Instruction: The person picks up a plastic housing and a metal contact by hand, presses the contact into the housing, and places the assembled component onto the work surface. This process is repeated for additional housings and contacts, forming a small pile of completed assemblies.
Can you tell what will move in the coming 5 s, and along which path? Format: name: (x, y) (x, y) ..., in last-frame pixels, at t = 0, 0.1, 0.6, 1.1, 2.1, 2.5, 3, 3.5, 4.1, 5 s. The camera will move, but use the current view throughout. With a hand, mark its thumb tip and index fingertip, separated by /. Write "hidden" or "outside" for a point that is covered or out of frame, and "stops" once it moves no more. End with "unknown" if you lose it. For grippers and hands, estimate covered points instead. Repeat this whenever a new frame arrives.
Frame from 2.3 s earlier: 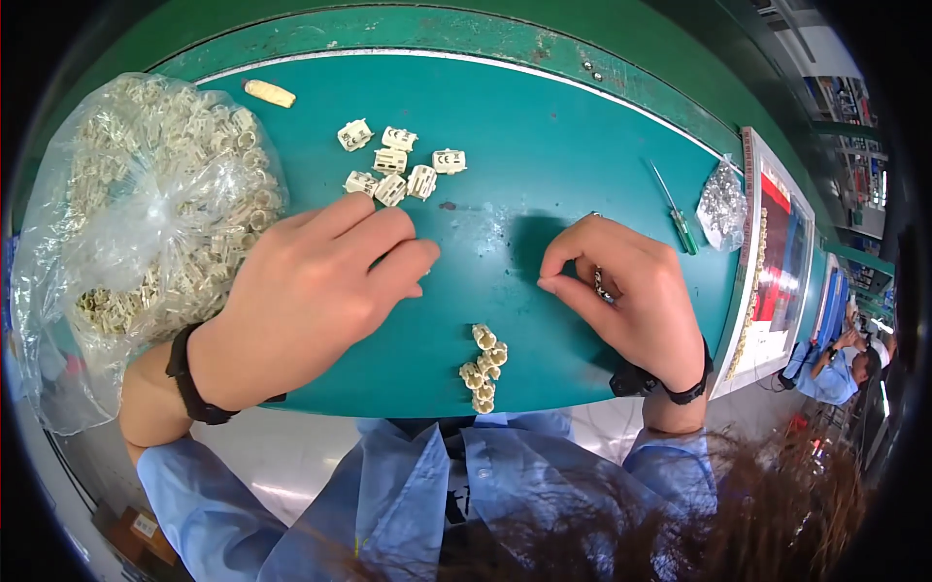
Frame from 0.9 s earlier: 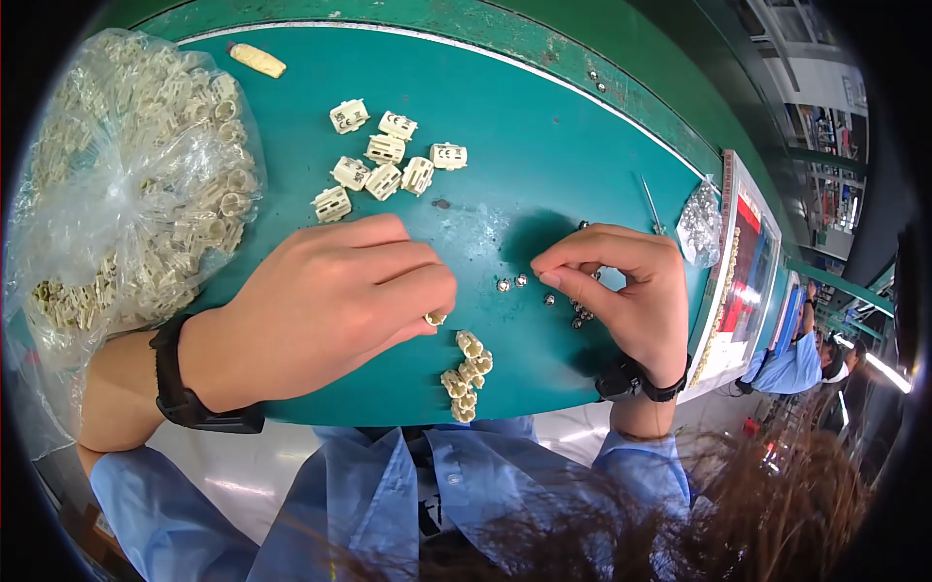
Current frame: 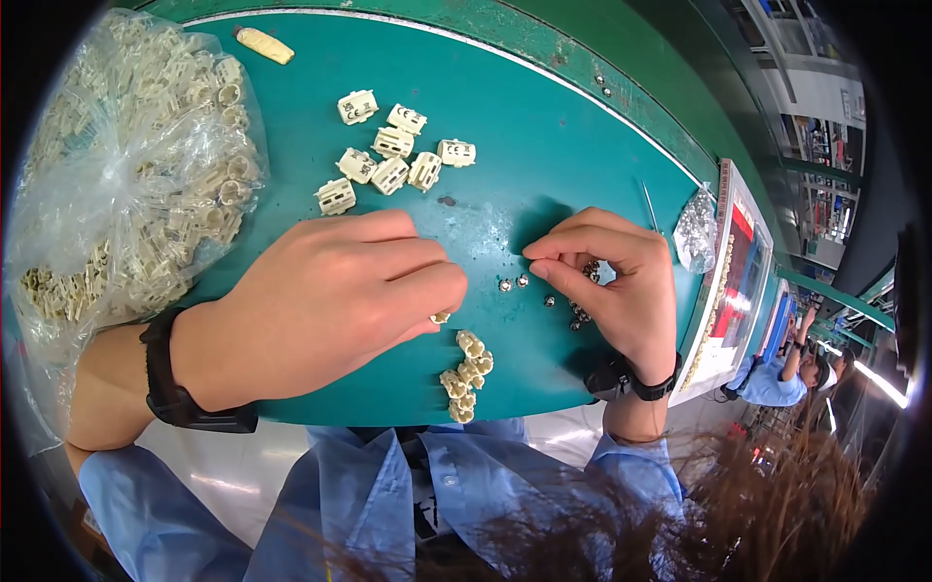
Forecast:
right hand: (537, 271)/(530, 252) (537, 271)/(530, 248) (530, 279)/(529, 252) (533, 275)/(534, 254) (547, 274)/(534, 259) (543, 268)/(539, 255) (529, 282)/(534, 249) (552, 271)/(547, 240) (521, 290)/(519, 270) (516, 305)/(517, 282)

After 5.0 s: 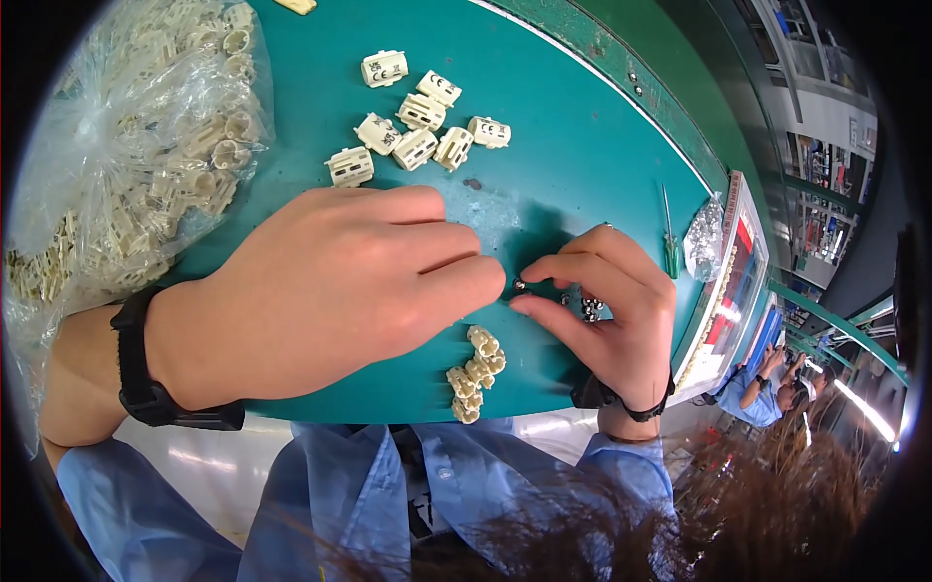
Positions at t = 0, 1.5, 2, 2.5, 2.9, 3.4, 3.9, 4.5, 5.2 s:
cream plastic housing: hidden (458, 307) (460, 311) (460, 314) (461, 314) (462, 317) (442, 357) (449, 352) (449, 352)
cream plastic housing: hidden hidden hidden hidden hidden hidden hidden (319, 251) (444, 290)
small metal contact: (518, 285) (493, 307) (491, 304) (462, 317) (461, 316) hidden hidden hidden hidden
left hand: (416, 312)/(439, 296) (414, 311)/(434, 288) (418, 316)/(433, 294) (425, 319)/(433, 291) (422, 321)/(431, 290) (424, 321)/(434, 294) (407, 357)/(432, 334) (281, 281)/(294, 231) (414, 315)/(468, 282)
right hand: (527, 300)/(532, 277) (503, 319)/(507, 296) (498, 318)/(503, 295) (472, 334)/(474, 307) (474, 335)/(476, 307) (473, 338)/(475, 310) (525, 320)/(531, 292) (524, 301)/(534, 284) (516, 304)/(524, 287)

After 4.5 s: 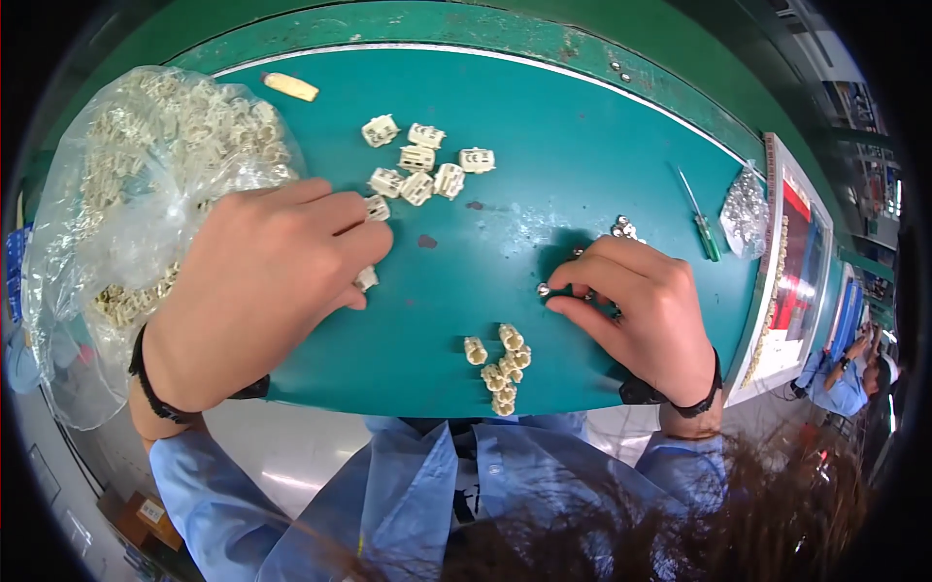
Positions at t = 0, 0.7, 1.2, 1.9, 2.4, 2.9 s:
cream plastic housing: (366, 278) (481, 300) (491, 309) (488, 310) (486, 316) (486, 342)
small metal contact: (543, 290) (537, 292) (507, 314) (494, 316) hidden hidden
left hand: (341, 304)/(342, 265) (455, 324)/(495, 291) (468, 320)/(483, 298) (472, 321)/(480, 298) (457, 320)/(485, 304) (387, 227)/(398, 197)
right hand: (559, 304)/(562, 286) (550, 307)/(552, 290) (518, 323)/(518, 304) (509, 326)/(510, 306) (596, 274)/(595, 251) (571, 288)/(568, 272)

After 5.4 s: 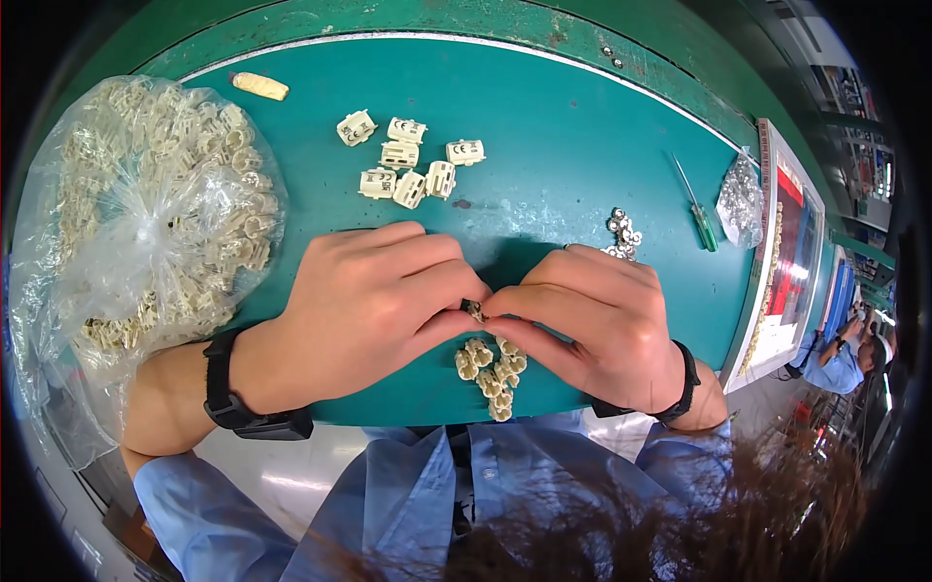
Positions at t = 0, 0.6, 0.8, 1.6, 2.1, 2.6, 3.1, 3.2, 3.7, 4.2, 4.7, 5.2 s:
cream plastic housing: (473, 310) (477, 318) (475, 321) (476, 337) stops
cream plastic housing: (377, 183) (377, 183) (377, 183) (359, 213) (442, 295) (447, 299) (449, 291) (452, 289) (462, 299) (472, 308) (471, 301) (471, 293)
small metal contact: hidden (585, 296) (581, 297) (556, 295) stops
left hand: (459, 321)/(460, 303) (440, 327)/(470, 303) (435, 328)/(470, 307) (351, 231)/(347, 200) (417, 302)/(433, 282) (428, 310)/(451, 291) (426, 291)/(460, 287) (426, 289)/(461, 286) (425, 302)/(466, 306) (441, 309)/(490, 295) (446, 304)/(485, 295) (457, 301)/(492, 286)
right hand: (499, 326)/(495, 306) (596, 307)/(594, 283) (595, 306)/(591, 288) (565, 302)/(565, 287) (564, 302)/(562, 282) (567, 303)/(557, 287) (559, 315)/(550, 301) (554, 317)/(543, 302) (548, 310)/(538, 282) (542, 309)/(530, 284) (567, 402)/(563, 384) (561, 323)/(564, 309)

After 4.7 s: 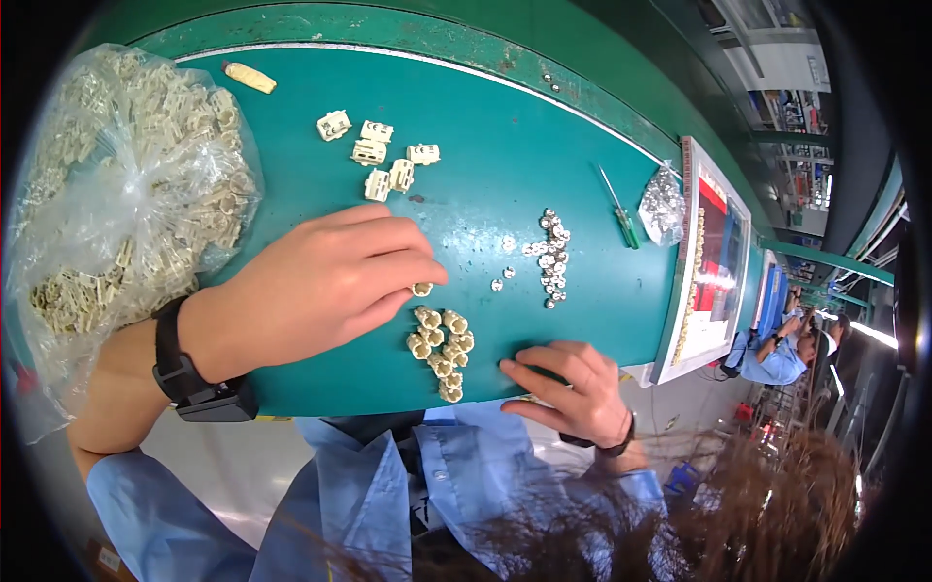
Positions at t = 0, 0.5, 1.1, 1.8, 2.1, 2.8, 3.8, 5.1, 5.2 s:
cream plastic housing: (421, 288) (421, 280) (422, 286) (423, 291) (420, 291) (422, 307) (440, 345) stops
cream plastic housing: (377, 185) (377, 185) (377, 185) (377, 185) (377, 185) (377, 185) (405, 270) (419, 284) (418, 290)
small metal contact: (497, 284) (497, 284) (469, 266) (429, 291) (424, 293) hidden hidden hidden hidden
small metal contact: hidden hidden hidden hidden hidden (510, 274) (480, 296) hidden hidden
left hand: (396, 293)/(433, 282) (407, 290)/(441, 273) (410, 304)/(434, 279) (406, 307)/(412, 284) (405, 309)/(412, 283) (391, 318)/(417, 298) (380, 295)/(398, 263) (389, 307)/(412, 278) (381, 304)/(413, 280)
right hand: (511, 394)/(507, 374) (502, 312)/(504, 297) (484, 283)/(479, 254) (449, 314)/(442, 287) (446, 313)/(438, 286) (520, 290)/(514, 264) (492, 297)/(491, 288) (492, 270)/(494, 247) (523, 270)/(524, 246)

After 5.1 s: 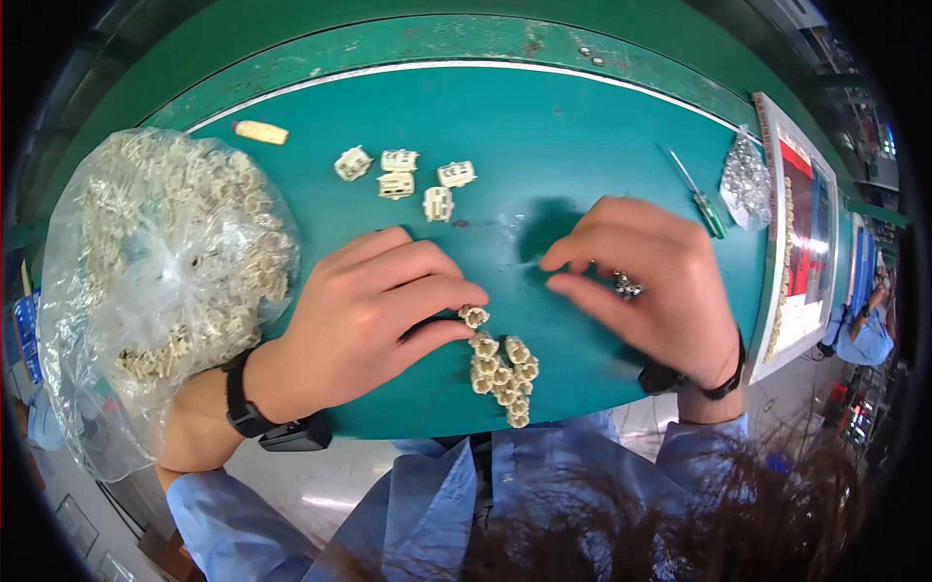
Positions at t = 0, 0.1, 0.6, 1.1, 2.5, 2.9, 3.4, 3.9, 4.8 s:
cream plastic housing: (473, 314) (473, 321) (493, 330) stops
cream plastic housing: (438, 204) (438, 204) (438, 204) (447, 222) (482, 294) (487, 310) stops
cream plastic housing: (396, 185) (396, 185) (396, 185) (396, 185) (396, 185) (396, 185) (387, 205) (439, 270) (474, 283)
small metal contact: (569, 295) (569, 295) (552, 297) (533, 297) hidden hidden hidden hidden hidden
small metal contact: (568, 257) (568, 257) hidden hidden hidden (568, 258) (557, 268) (542, 278) (510, 309)
left hand: (452, 331)/(469, 304) (443, 330)/(471, 306) (405, 253)/(426, 205) (421, 231)/(430, 196) (453, 312)/(481, 288) (423, 303)/(484, 290) (364, 225)/(384, 188) (423, 274)/(443, 254) (458, 302)/(478, 271)
right hand: (555, 287)/(553, 265) (591, 281)/(589, 256) (564, 309)/(570, 290) (545, 306)/(552, 289) (529, 300)/(532, 273) (585, 270)/(584, 251) (571, 273)/(571, 263) (549, 288)/(551, 274) (527, 321)/(517, 296)

